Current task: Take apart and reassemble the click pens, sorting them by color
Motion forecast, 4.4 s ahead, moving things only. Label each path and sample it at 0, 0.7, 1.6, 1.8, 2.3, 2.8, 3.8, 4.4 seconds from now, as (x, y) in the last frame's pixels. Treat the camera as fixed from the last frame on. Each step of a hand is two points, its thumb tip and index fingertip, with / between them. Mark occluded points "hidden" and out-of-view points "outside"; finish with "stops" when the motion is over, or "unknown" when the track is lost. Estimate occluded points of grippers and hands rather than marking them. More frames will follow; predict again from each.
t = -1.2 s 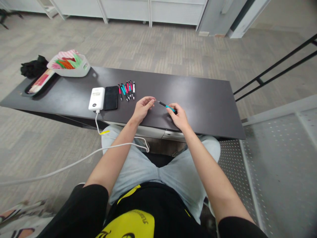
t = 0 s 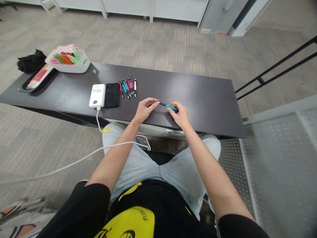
teal click pen: (169, 106) (168, 108) (167, 109) (167, 109) (169, 109) (169, 109) (170, 110) (185, 105)
left hand: (160, 103)/(157, 103) (160, 101)/(156, 103) (161, 102)/(156, 103) (161, 103)/(157, 102) (160, 101)/(157, 110) (158, 102)/(157, 108) (164, 104)/(159, 110) (166, 107)/(163, 109)
right hand: (165, 108)/(168, 108) (165, 107)/(167, 110) (163, 108)/(166, 112) (163, 108)/(166, 112) (164, 109)/(166, 111) (165, 109)/(166, 110) (164, 107)/(167, 113) (182, 98)/(188, 97)

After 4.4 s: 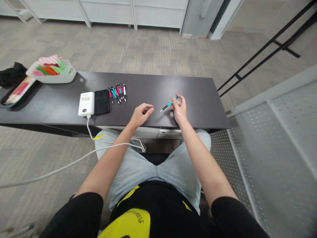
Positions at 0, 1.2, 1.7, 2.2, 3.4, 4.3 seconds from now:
teal click pen: (169, 104) (208, 94) (209, 87) (208, 82) (209, 86) (209, 86)
teal click pen: hidden hidden hidden hidden (126, 92) (167, 104)
left hand: (155, 108)/(153, 110) (153, 110)/(151, 114) (152, 111)/(151, 115) (155, 111)/(153, 115) (160, 114)/(157, 115) (160, 116)/(158, 109)
right hand: (169, 98)/(175, 96) (199, 87)/(206, 90) (204, 86)/(209, 84) (199, 83)/(200, 82) (122, 88)/(120, 80) (168, 97)/(176, 96)

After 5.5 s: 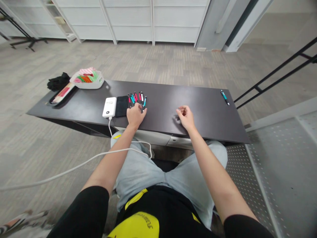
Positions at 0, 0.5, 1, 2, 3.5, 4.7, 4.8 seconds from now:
teal click pen barrel: hidden (133, 100) (124, 87) (172, 121) (168, 112) (184, 110) (185, 112)
left hand: (145, 108)/(142, 110) (138, 98)/(132, 96) (128, 89)/(127, 86) (167, 104)/(169, 106) (159, 101)/(162, 105) (161, 110)/(160, 110) (160, 111)/(161, 111)
right hand: (175, 110)/(179, 109) (175, 111)/(177, 112) (175, 112)/(178, 112) (167, 113)/(170, 122) (164, 111)/(163, 112) (179, 110)/(179, 110) (181, 111)/(182, 112)

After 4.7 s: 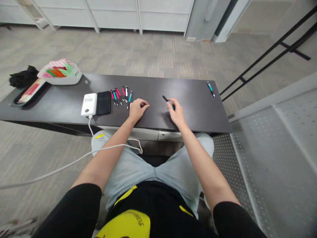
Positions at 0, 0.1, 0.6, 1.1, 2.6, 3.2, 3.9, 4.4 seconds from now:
teal click pen barrel: (170, 103) (171, 105) (165, 109) (158, 111) (158, 112) (159, 111) (160, 113) (173, 111)
left hand: (147, 105)/(147, 104) (147, 106)/(148, 105) (155, 103)/(156, 101) (155, 102)/(158, 107) (154, 104)/(147, 108) (154, 105)/(148, 108) (147, 97)/(142, 101) (152, 102)/(149, 99)
right hand: (165, 103)/(166, 103) (168, 105)/(169, 105) (161, 107)/(165, 113) (155, 111)/(156, 116) (152, 111)/(154, 114) (152, 110)/(153, 112) (152, 110)/(154, 113) (166, 106)/(167, 109)

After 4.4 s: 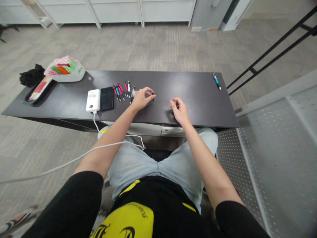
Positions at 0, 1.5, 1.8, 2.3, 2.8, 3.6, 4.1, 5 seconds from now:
white ink refill: hidden hidden hidden (167, 103) (169, 101) (168, 101) (168, 101) (160, 102)
left hand: (155, 96)/(152, 94) (157, 105)/(154, 99) (158, 103)/(155, 96) (166, 100)/(163, 101) (155, 97)/(157, 98) (157, 103)/(159, 99) (166, 104)/(166, 103) (162, 96)/(162, 93)

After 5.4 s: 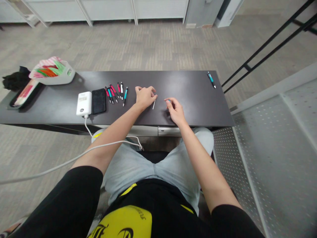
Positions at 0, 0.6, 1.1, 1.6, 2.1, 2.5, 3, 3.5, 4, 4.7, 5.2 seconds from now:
teal click pen barrel: (171, 104) (167, 101) (163, 96) (170, 95) (166, 101) (165, 101) (165, 101) (165, 101) (165, 100) (172, 96) (159, 105)
small white click mechanism piece: hidden hidden (159, 101) (158, 101) (158, 101) (158, 101) (158, 101) (158, 101) (158, 101) (149, 104) (151, 104)
left hand: (157, 96)/(156, 94) (140, 105)/(139, 99) (140, 105)/(140, 99) (142, 106)/(142, 101) (141, 106)/(142, 101) (141, 106)/(144, 104) (152, 115)/(157, 113) (152, 115)/(158, 114) (158, 101)/(157, 98) (148, 105)/(149, 105) (150, 105)/(152, 104)
right hand: (165, 101)/(162, 101) (164, 102)/(163, 102) (163, 100)/(161, 99) (168, 97)/(165, 95) (164, 107)/(166, 99) (165, 108)/(163, 103) (164, 109)/(163, 103) (164, 108)/(163, 104) (165, 102)/(166, 104) (165, 98)/(171, 100) (159, 108)/(158, 108)

